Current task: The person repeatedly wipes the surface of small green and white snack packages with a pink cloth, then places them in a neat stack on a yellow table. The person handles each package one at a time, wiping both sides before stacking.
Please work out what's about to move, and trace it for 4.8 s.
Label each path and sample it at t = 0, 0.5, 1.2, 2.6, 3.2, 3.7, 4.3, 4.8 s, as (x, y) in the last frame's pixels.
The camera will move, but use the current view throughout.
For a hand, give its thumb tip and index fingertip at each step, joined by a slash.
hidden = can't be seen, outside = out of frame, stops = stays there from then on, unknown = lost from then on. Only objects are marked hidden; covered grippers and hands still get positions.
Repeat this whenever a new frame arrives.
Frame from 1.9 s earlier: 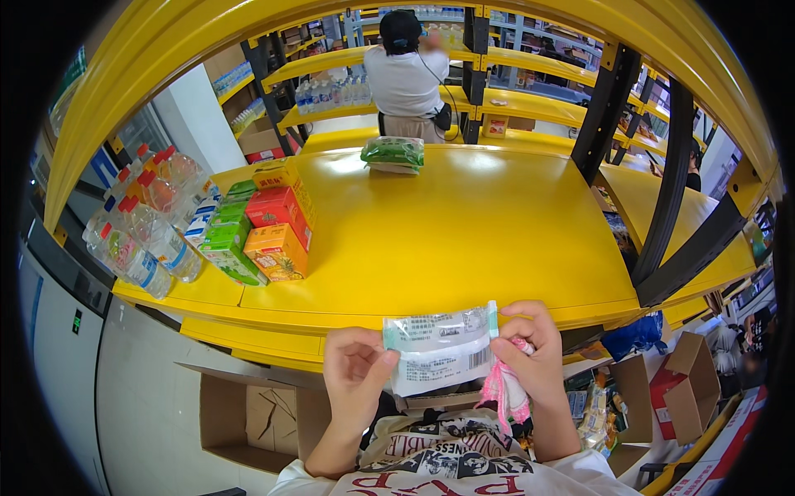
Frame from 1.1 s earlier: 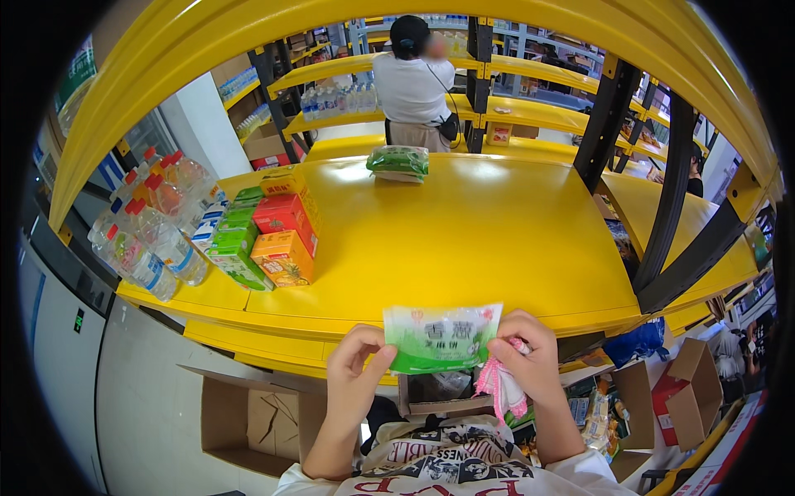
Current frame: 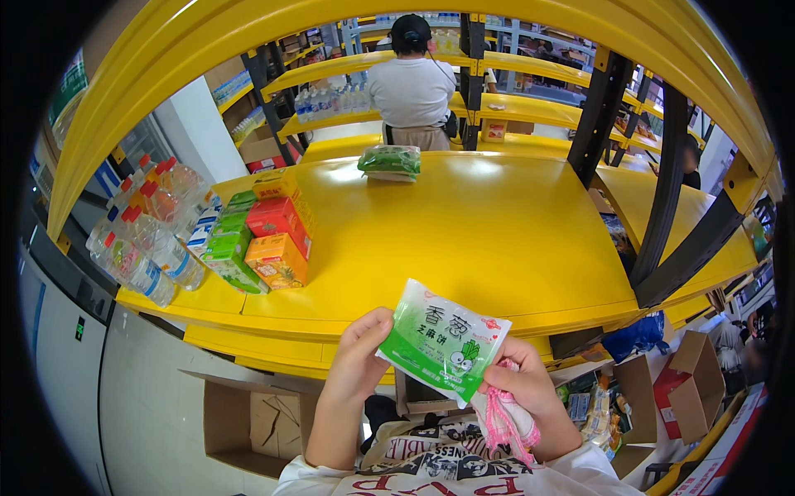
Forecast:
pink and white cloth: (507, 419) (506, 330) (445, 233) (495, 443) (492, 452) (487, 451) (481, 396) (444, 364)
green and white snack packet: (443, 342) (421, 265) (389, 195) stops
left hand: (384, 317)/(394, 325) (376, 275)/(368, 284) (355, 189)/(341, 194) outside outside outside (445, 365)/(450, 365) (415, 342)/(424, 345)
right hand: (482, 371)/(482, 373) (473, 271)/(477, 274) (415, 194)/(426, 197) (447, 435)/(425, 422) (438, 438)/(419, 428) (435, 436)/(414, 426) (442, 370)/(442, 355) (415, 329)/(416, 319)

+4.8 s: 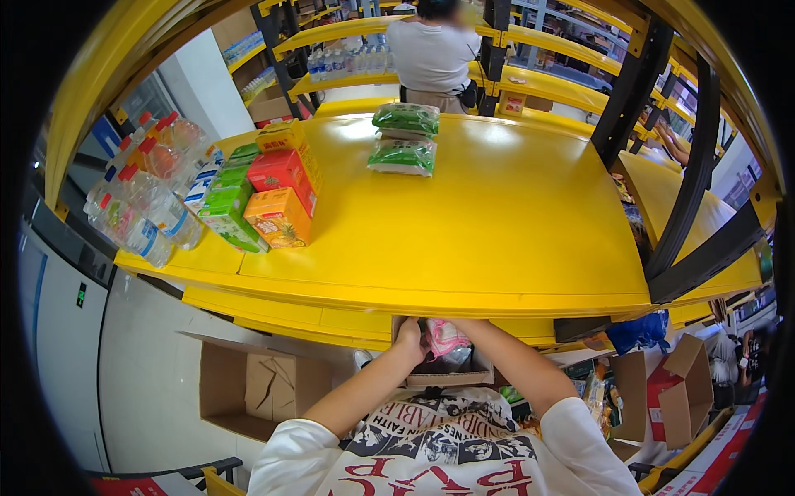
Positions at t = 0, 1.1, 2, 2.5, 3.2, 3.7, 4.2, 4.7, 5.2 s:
pink and white cloth: (446, 337) (562, 317) (465, 287) (440, 377) (376, 363) (475, 425) (507, 376) stops
green and white snack packet: hidden (455, 347) (424, 351) (415, 318) (420, 317) (372, 346) (442, 342) (441, 336) (439, 335)
left hand: (418, 312)/(427, 315) (415, 331)/(455, 319) (389, 314)/(443, 297) (399, 299)/(436, 271) (381, 295)/(428, 255) (306, 324)/(338, 243) (384, 336)/(378, 285) (382, 338)/(362, 300) (378, 346)/(377, 326)
right hand: (419, 298)/(421, 287) (534, 348)/(565, 317) (453, 351)/(453, 301) (447, 384)/(437, 372) (419, 393)/(393, 354) (458, 380)/(435, 365) (491, 327)/(494, 325) (494, 320)/(496, 317) (504, 317)/(511, 298)

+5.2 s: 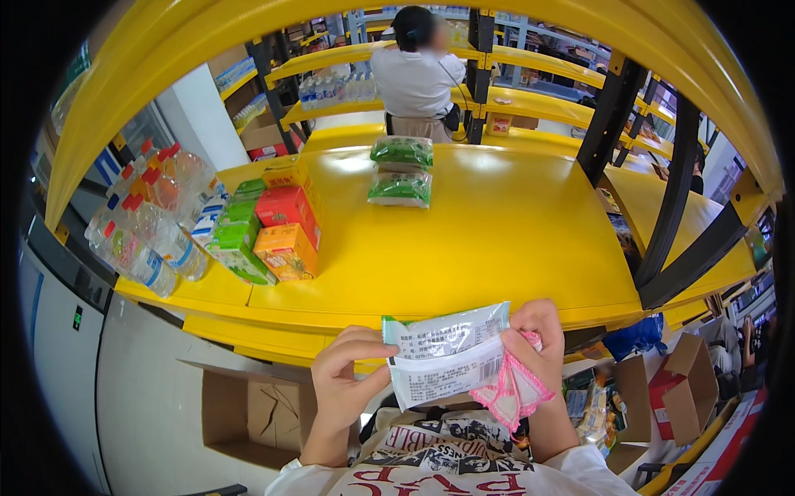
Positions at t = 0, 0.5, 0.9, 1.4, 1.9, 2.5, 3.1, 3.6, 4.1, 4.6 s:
pink and white cloth: (514, 387) (509, 384) (507, 379) (507, 374) (506, 375) (505, 376) (506, 377) (497, 260) (465, 207) (527, 391)
green and white snack packet: (447, 355) (419, 342) (418, 342) (416, 344) (417, 342) (418, 314) (418, 313) (411, 205) (404, 180) (397, 176)
left hand: (391, 368)/(390, 350) (356, 342)/(356, 324) (366, 351)/(359, 325) (365, 352)/(358, 326) (365, 351)/(358, 327) (361, 323)/(357, 334) (358, 319)/(356, 330) (366, 211)/(359, 218) (370, 177)/(362, 182) (444, 364)/(443, 365)
right hand: (505, 334)/(510, 316) (493, 345)/(485, 323) (485, 346)/(482, 320) (482, 346)/(482, 319) (481, 342)/(479, 316) (479, 319)/(488, 330) (479, 314)/(484, 328) (456, 211)/(463, 225) (441, 178)/(435, 185) (469, 378)/(466, 384)

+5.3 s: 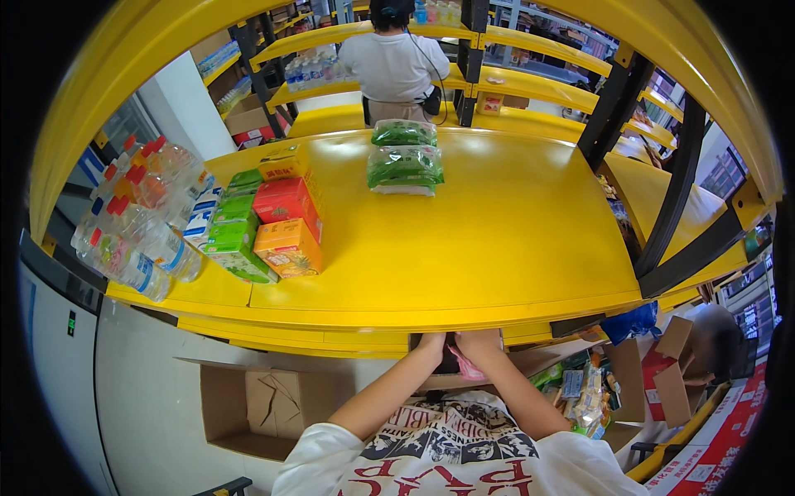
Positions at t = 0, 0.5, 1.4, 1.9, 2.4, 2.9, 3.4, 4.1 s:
pink and white cloth: (470, 365) (523, 400) (443, 343) (436, 336) (500, 291) (386, 365) (398, 309) (497, 387)
green and white snack packet: hidden (458, 380) (491, 322) (487, 312) (451, 339) (438, 327) (406, 379) (441, 314)
left hand: (454, 310)/(457, 308) (457, 369)/(466, 351) (417, 331)/(451, 309) (391, 323)/(442, 296) (434, 338)/(434, 295) (377, 306)/(441, 272) (374, 288)/(415, 254) (403, 344)/(398, 283)
right hand: (457, 330)/(461, 308) (474, 382)/(462, 369) (436, 406)/(429, 370) (440, 390)/(424, 360) (481, 353)/(497, 305) (419, 401)/(393, 381) (435, 359)/(413, 319) (475, 336)/(465, 318)

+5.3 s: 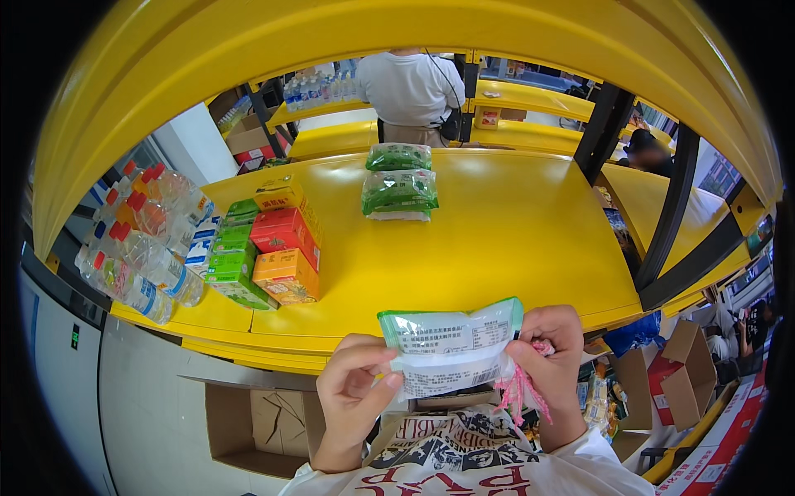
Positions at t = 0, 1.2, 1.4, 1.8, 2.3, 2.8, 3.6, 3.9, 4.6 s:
pink and white cloth: (522, 389) (521, 385) (523, 387) (514, 404) (521, 394) (495, 345) (496, 393) (481, 397) (475, 386)
green and white snack packet: (451, 350) (440, 338) (440, 340) (432, 338) (444, 339) (422, 276) (397, 239) stops
left hand: (398, 380)/(387, 354) (391, 347)/(390, 349) (388, 347)/(387, 351) (373, 312)/(382, 317) (380, 338)/(383, 344) (380, 278)/(375, 280) (431, 354)/(427, 348) (441, 364)/(444, 358) (432, 370)/(445, 356)
right hand: (504, 351)/(524, 319) (490, 329)/(496, 335) (492, 334)/(497, 339) (477, 357)/(478, 361) (502, 334)/(505, 342) (470, 285)/(477, 289) (460, 360)/(465, 353) (460, 357)/(458, 347) (453, 371)/(451, 360)

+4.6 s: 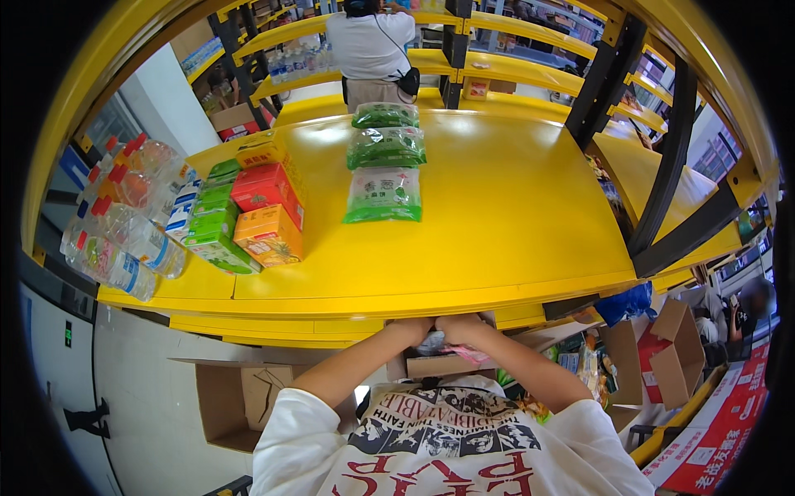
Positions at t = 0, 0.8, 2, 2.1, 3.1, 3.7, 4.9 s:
pink and white cloth: (466, 353) hidden (377, 320) (387, 301) (399, 354) (373, 357) (497, 368)
green and white snack packet: hidden (417, 364) (426, 313) (420, 326) (363, 329) (400, 307) (437, 308)
left hand: (422, 337)/(434, 322) (364, 344)/(423, 298) (346, 283)/(412, 254) (334, 287)/(402, 253) (341, 293)/(394, 252) (353, 289)/(403, 250) (380, 320)/(367, 311)
right hand: (443, 337)/(441, 326) (444, 420)/(431, 417) (414, 376)/(389, 341) (422, 364)/(399, 325) (406, 384)/(402, 357) (387, 419)/(365, 363) (487, 321)/(492, 310)

